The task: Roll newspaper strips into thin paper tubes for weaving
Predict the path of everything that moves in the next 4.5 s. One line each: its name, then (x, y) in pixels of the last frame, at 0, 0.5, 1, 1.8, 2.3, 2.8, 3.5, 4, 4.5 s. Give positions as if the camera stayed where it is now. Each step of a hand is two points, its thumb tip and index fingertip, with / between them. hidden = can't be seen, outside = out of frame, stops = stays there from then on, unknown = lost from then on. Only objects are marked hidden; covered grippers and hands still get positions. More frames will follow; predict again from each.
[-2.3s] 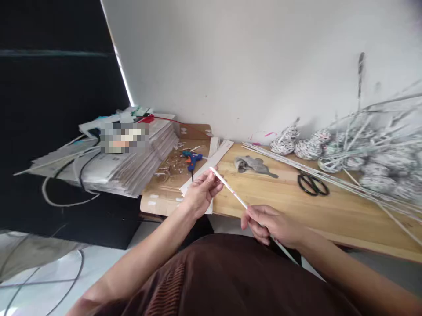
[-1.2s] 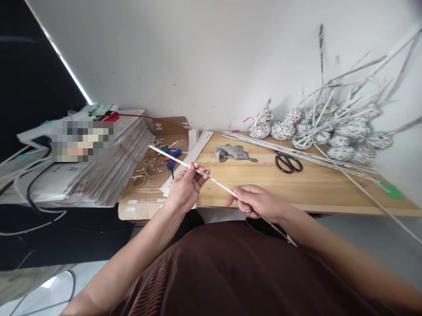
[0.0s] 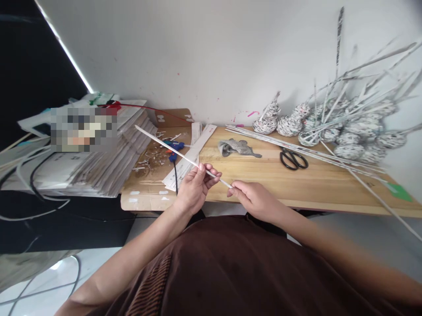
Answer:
thin rolled paper tube: (212, 176) (212, 178) (210, 176) (203, 169) (209, 174) (212, 175) (209, 175) (209, 178) (206, 177)
left hand: (205, 163)/(209, 167) (205, 165)/(211, 170) (202, 163)/(207, 170) (207, 166)/(212, 171) (209, 165)/(214, 171) (202, 163)/(208, 169) (227, 183)/(223, 176) (224, 183)/(221, 178) (223, 182)/(221, 181)
right hand: (231, 188)/(230, 197) (231, 188)/(229, 202) (231, 185)/(232, 202) (228, 191)/(234, 194) (227, 185)/(231, 200) (231, 185)/(233, 205) (229, 192)/(231, 201) (230, 193)/(238, 204) (227, 189)/(230, 198)

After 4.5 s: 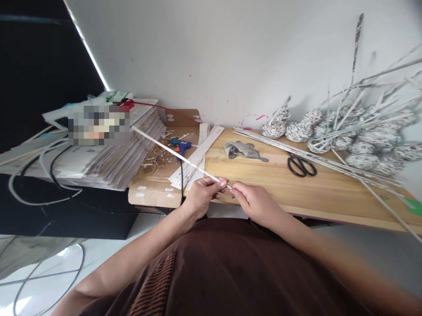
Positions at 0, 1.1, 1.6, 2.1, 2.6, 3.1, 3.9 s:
thin rolled paper tube: (212, 177) (226, 184) (228, 186) (227, 184) (227, 186) (225, 182) (230, 190)
left hand: (229, 183)/(227, 182) (226, 178)/(225, 180) (223, 175)/(224, 176) (223, 176)/(223, 177) (221, 175)/(221, 175) stops

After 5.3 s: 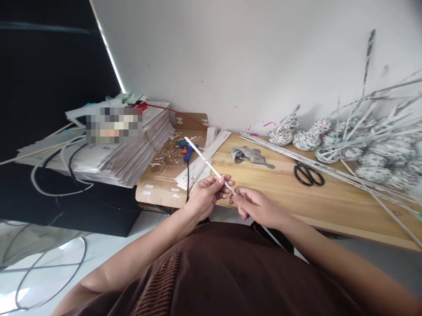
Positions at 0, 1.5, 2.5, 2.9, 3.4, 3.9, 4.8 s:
thin rolled paper tube: (239, 198) (241, 199) (244, 205) (241, 202) (237, 196) (244, 205) (243, 204)

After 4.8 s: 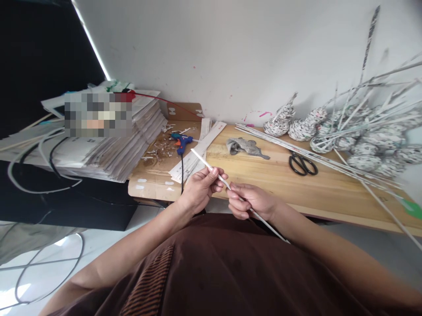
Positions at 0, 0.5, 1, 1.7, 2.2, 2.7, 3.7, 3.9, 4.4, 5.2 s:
left hand: (221, 170)/(222, 173) (220, 169)/(223, 172) (215, 164)/(218, 167) (219, 167)/(222, 171) (214, 165)/(218, 168) (215, 166)/(218, 170) (215, 166)/(218, 170) (216, 166)/(219, 171) (220, 169)/(223, 172) (215, 162)/(217, 167)
right hand: (231, 182)/(236, 199) (228, 185)/(230, 197) (231, 184)/(236, 199) (230, 182)/(232, 197) (229, 182)/(233, 197) (227, 184)/(228, 196) (224, 184)/(226, 193) (224, 183)/(226, 193) (226, 179)/(229, 194) (227, 181)/(229, 196)

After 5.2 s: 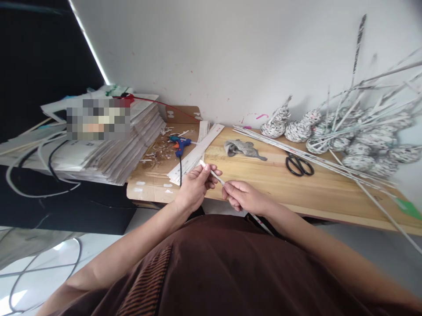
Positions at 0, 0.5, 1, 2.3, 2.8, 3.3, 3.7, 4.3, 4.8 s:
thin rolled paper tube: (237, 198) (237, 195) (237, 196) (239, 193) (302, 151) hidden hidden hidden hidden
grey cloth rag: (243, 149) (243, 149) (243, 149) (243, 149) (243, 149) (233, 147) (226, 151) (230, 151) (235, 147)
left hand: (212, 164)/(215, 168) (211, 164)/(214, 168) (213, 167)/(216, 171) (204, 162)/(206, 164) (190, 161)/(189, 166) (185, 156)/(185, 166) (220, 155)/(221, 141) (229, 155)/(220, 153) (196, 155)/(190, 152)
right hand: (225, 183)/(227, 197) (226, 184)/(227, 197) (223, 182)/(224, 195) (235, 193)/(238, 199) (275, 141)/(270, 141) (230, 147)/(230, 143) (226, 153)/(229, 153) (230, 149)/(232, 152) (233, 139)/(242, 149)

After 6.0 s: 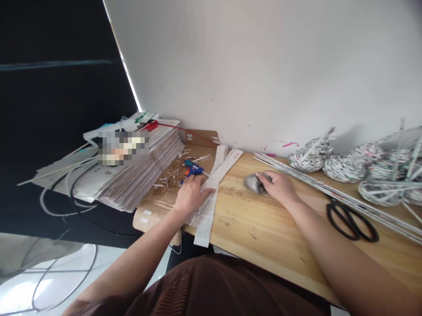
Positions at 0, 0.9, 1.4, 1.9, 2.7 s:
grey cloth rag: (255, 183) (282, 191) hidden hidden hidden
long newspaper strip: (214, 182) (237, 184) (258, 182) (270, 186) (261, 193)
left hand: (212, 189)/(204, 181) (232, 192)/(228, 190) (233, 188)/(232, 184) (243, 169)/(242, 169) (241, 193)/(236, 171)
right hand: (256, 173)/(266, 185) (249, 184)/(239, 173) (267, 163)/(267, 165) (262, 168)/(264, 174) (256, 180)/(257, 179)

